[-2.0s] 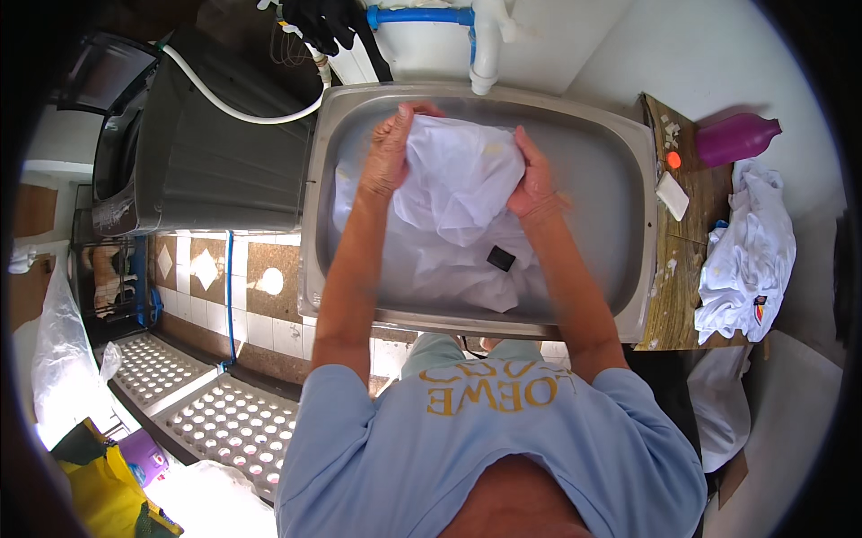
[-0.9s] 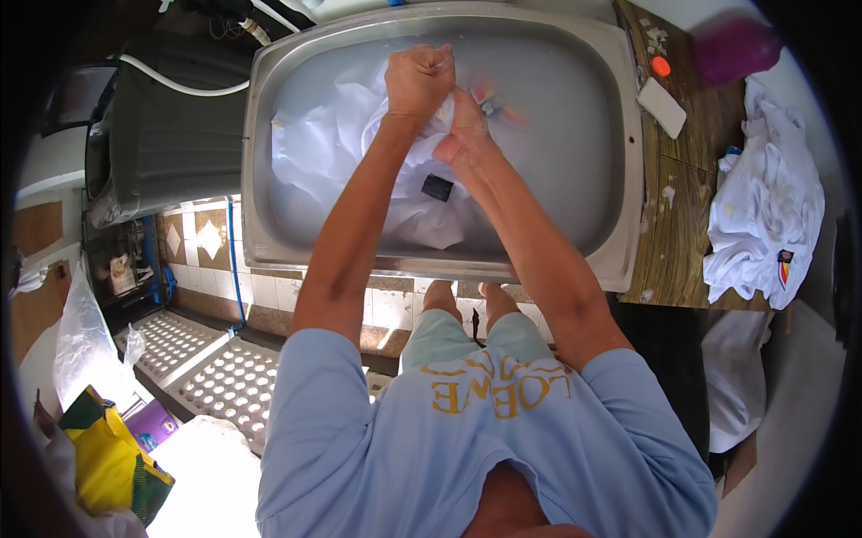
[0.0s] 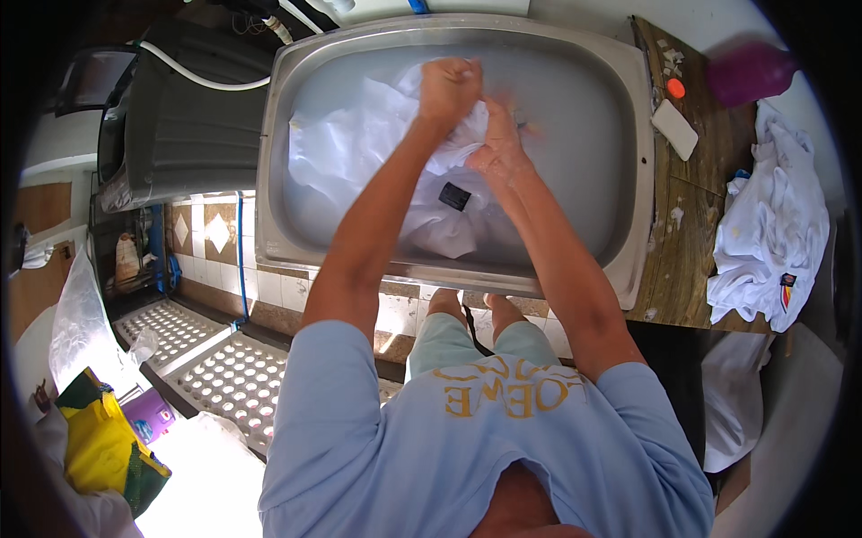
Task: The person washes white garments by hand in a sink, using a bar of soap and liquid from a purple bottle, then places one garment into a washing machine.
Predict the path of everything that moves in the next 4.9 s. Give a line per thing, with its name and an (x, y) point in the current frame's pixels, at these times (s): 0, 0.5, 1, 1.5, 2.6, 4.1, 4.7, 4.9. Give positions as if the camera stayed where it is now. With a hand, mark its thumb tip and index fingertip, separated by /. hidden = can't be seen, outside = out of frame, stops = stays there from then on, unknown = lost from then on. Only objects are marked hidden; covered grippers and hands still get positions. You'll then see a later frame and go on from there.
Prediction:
white T-shirt with colorful logo and red tag: (438, 137) (456, 130) (458, 129) (449, 140) (450, 141) (401, 84) (342, 44) (334, 27)
left hand: (481, 71)/(474, 83) (456, 77)/(432, 90) (585, 153)/(562, 155) (489, 68)/(479, 81) (462, 67)/(452, 82) outside unknown
right hand: (474, 86)/(456, 90) (523, 70)/(492, 76) (518, 84)/(497, 98) (488, 76)/(463, 86) (500, 71)/(468, 88) outside unknown

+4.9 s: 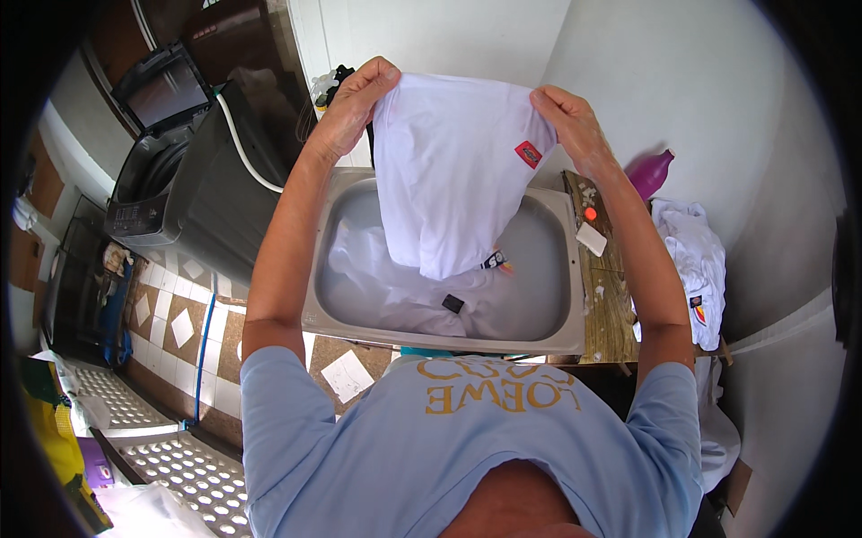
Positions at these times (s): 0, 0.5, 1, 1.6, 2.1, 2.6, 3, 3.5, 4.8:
white T-shirt with colorful logo and red tag: (451, 175) (465, 184) (463, 200) (453, 245) (438, 248) (432, 247) (437, 264) (461, 246) (460, 260)
left hand: (397, 72)/(396, 87) (397, 78)/(402, 89) (387, 93)/(390, 103) (439, 167)/(465, 182) (472, 201)/(463, 211) (504, 224)/(494, 240) (458, 199)/(448, 215) (452, 191)/(439, 203) (471, 190)/(456, 207)
right hand: (534, 94)/(528, 111) (543, 109)/(539, 126) (539, 158)/(528, 153) (476, 185)/(471, 188) (474, 203)/(462, 209) (478, 211)/(472, 216) (484, 203)/(472, 217) (518, 203)/(514, 211) (498, 195)/(483, 208)

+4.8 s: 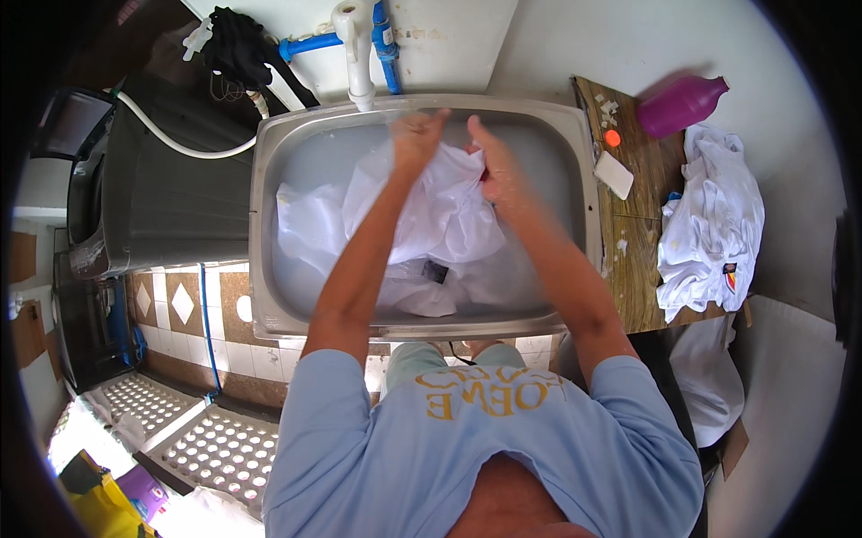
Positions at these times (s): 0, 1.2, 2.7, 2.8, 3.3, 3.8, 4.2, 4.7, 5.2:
white T-shirt with colorful logo and red tag: (442, 208) (425, 202) (450, 206) (465, 203) (464, 198) (432, 210) (452, 211) (442, 209) (442, 209)
left hand: (448, 113)/(430, 138) (492, 166)/(481, 178) (470, 132)/(448, 143) (465, 144)/(441, 153) (470, 134)/(478, 143) (503, 154)/(493, 167) (445, 153)/(425, 162) (333, 243)/(328, 247) (332, 241)/(327, 248)
right hand: (487, 116)/(467, 134) (490, 163)/(463, 164) (512, 161)/(498, 162) (517, 160)/(511, 161) (524, 153)/(503, 148) (497, 154)/(478, 151) (505, 171)/(503, 166) (309, 154)/(312, 144) (296, 163)/(295, 157)

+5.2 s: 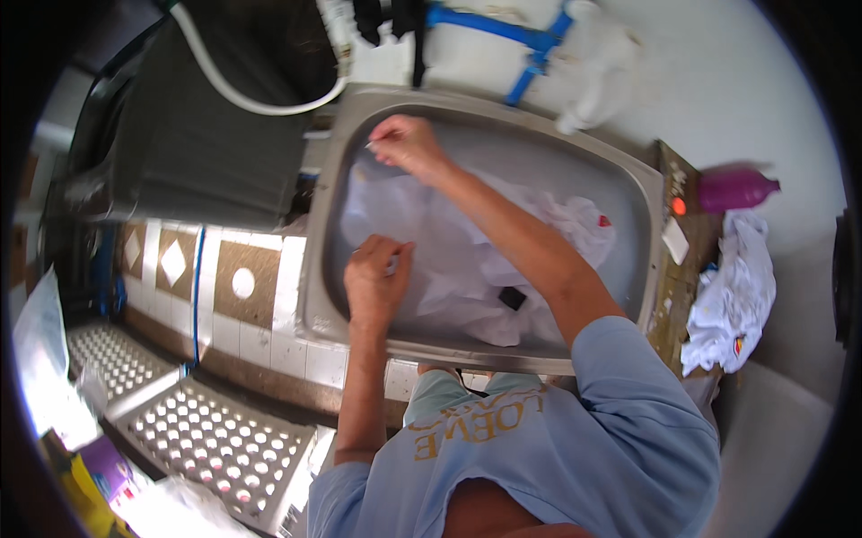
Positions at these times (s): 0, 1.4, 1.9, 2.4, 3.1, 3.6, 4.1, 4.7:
white T-shirt with colorful logo and red tag: (545, 239) (547, 235) (547, 234) (552, 222) (562, 224) (577, 226) (553, 211) (582, 223)
left hand: (409, 246)/(402, 252) (395, 233)/(388, 240) (483, 189)/(473, 186) (488, 165)/(482, 161) (498, 192)/(484, 180) (506, 141)/(502, 150) (461, 114)/(462, 120) (543, 255)/(543, 233)
right hand: (374, 145)/(373, 138) (597, 204)/(598, 183) (566, 183)/(560, 172) (538, 235)/(540, 220) (581, 235)/(590, 234) (632, 219)/(623, 214) (610, 220)/(609, 214) (632, 226)/(634, 204)

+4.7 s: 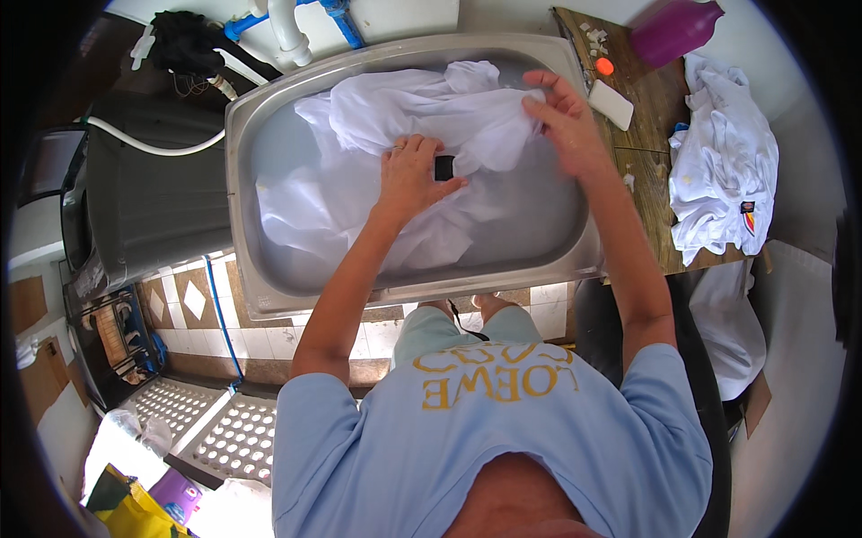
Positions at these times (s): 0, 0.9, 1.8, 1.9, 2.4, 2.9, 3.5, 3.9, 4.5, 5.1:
white T-shirt with colorful logo and red tag: (438, 124) (441, 131) (431, 147) (448, 138) (465, 114) (491, 82) (451, 143) (453, 135) (471, 158) (461, 160)
left hand: (453, 171)/(442, 150) (368, 133)/(371, 113) (310, 144)/(315, 127) (281, 101)/(304, 63) unknown
right hand: (528, 104)/(527, 80) (517, 95)/(486, 98) (583, 45)/(552, 54) outside unknown

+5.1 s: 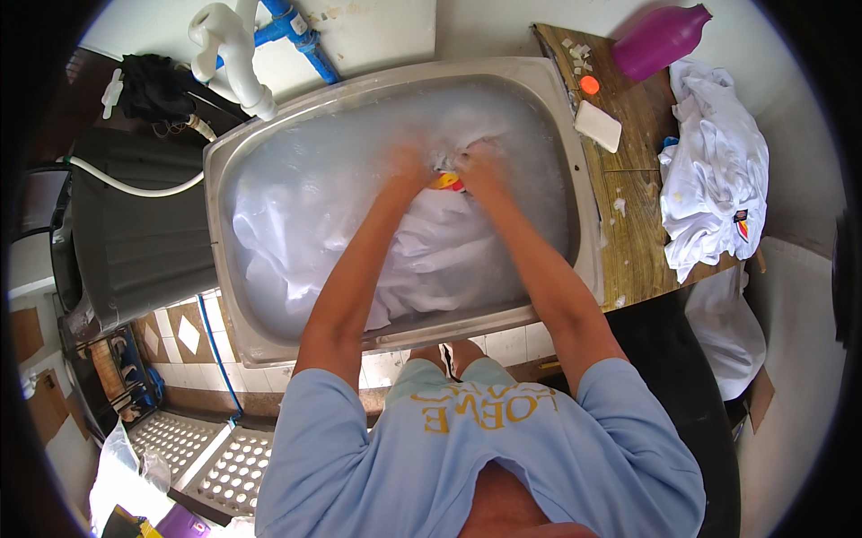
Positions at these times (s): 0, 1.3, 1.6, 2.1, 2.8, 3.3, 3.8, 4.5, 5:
white T-shirt with colorful logo and red tag: (448, 191) (446, 192) (436, 184) (454, 178) (464, 147) (459, 147) (453, 164) (450, 200) (445, 202)
left hand: (433, 156)/(431, 142) (436, 149)/(439, 130) (414, 113)/(393, 83) (426, 109)/(427, 100) (427, 187)/(406, 141) (477, 147)/(461, 136) (420, 169)/(406, 149) (439, 180)/(426, 180) (426, 111)/(422, 110)
right hand: (451, 162)/(463, 151) (458, 153)/(471, 158) (500, 194)/(519, 165) (523, 135)/(511, 137) (493, 142)/(487, 130) (469, 130)/(446, 124) (455, 192)/(464, 198) (492, 129)/(504, 128) (546, 92)/(551, 76)

